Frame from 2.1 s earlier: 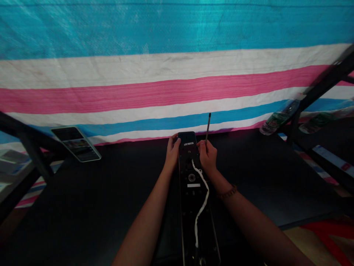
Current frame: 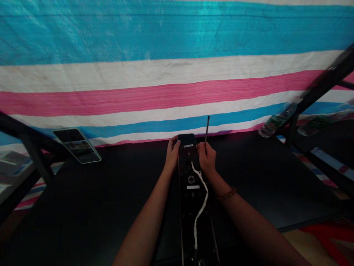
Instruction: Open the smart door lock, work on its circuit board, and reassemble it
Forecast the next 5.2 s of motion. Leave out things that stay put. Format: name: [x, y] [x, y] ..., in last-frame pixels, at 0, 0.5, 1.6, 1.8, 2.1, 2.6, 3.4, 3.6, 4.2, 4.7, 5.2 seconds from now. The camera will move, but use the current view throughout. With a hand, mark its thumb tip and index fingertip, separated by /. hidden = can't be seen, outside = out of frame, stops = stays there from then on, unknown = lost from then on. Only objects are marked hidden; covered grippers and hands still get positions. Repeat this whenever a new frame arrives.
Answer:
screwdriver with purple and red handle: [206, 143] [206, 143] [206, 142] [212, 139] [234, 138] [313, 201] [229, 158] [217, 145] [224, 159] [221, 160] [220, 167]
right hand: [201, 144]/[197, 149] [201, 144]/[197, 149] [204, 145]/[204, 136] [209, 144]/[208, 135] [235, 135]/[235, 127] [275, 169]/[248, 162] [199, 156]/[195, 157] [195, 150]/[192, 157] [197, 158]/[193, 158] [197, 157]/[191, 159] [196, 162]/[191, 163]

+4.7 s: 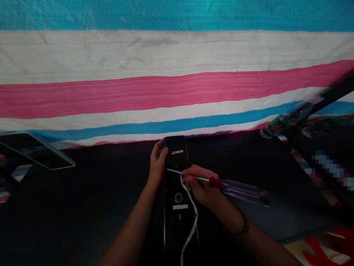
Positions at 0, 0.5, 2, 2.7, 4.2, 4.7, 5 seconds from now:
screwdriver with purple and red handle: [216, 183] [213, 192] [218, 158] [236, 150] [199, 119] [186, 120] [168, 130]
left hand: [167, 148]/[165, 141] [167, 148]/[166, 140] [154, 175]/[150, 170] [156, 197]/[152, 179] [175, 215]/[173, 191] stops
right hand: [185, 179]/[179, 177] [184, 185]/[179, 181] [208, 154]/[197, 158] [224, 145]/[214, 147] [184, 128]/[189, 138] [183, 132]/[180, 138] [172, 140]/[171, 140]

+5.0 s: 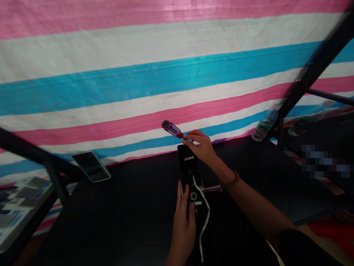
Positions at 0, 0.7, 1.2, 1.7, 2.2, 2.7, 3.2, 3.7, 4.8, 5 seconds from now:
screwdriver with purple and red handle: [180, 135] [185, 126] [191, 127] [194, 127] [197, 124] [199, 126] [196, 128] [199, 126] [211, 119] [213, 119]
left hand: [190, 203]/[187, 185] [188, 203]/[187, 187] [189, 206]/[189, 190] [191, 149]/[192, 143] [192, 146]/[192, 144] [191, 146]/[191, 144] stops
right hand: [182, 140]/[182, 141] [185, 135]/[184, 135] [186, 134]/[187, 135] [191, 133]/[189, 135] [194, 131]/[192, 127] [195, 132]/[191, 127] [192, 132]/[190, 132] [196, 130]/[190, 122] [206, 124]/[201, 116] [208, 123]/[203, 115]

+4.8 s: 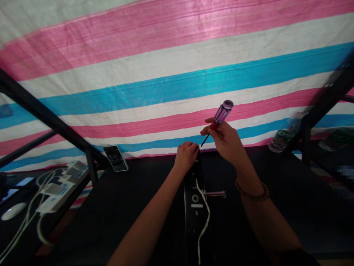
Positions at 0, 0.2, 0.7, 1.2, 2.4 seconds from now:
screwdriver with purple and red handle: [215, 126] [216, 125] [217, 125] [220, 125] [249, 113]
right hand: [210, 129]/[206, 122] [211, 129]/[207, 122] [211, 129]/[208, 121] [213, 129]/[209, 120] [234, 120]/[234, 111]

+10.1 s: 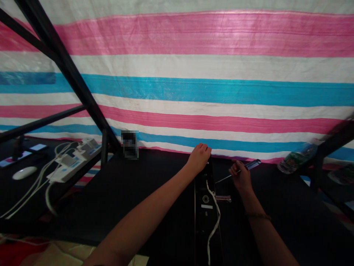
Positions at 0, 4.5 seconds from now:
right hand: [235, 161]/[234, 162] [242, 159]/[235, 165]

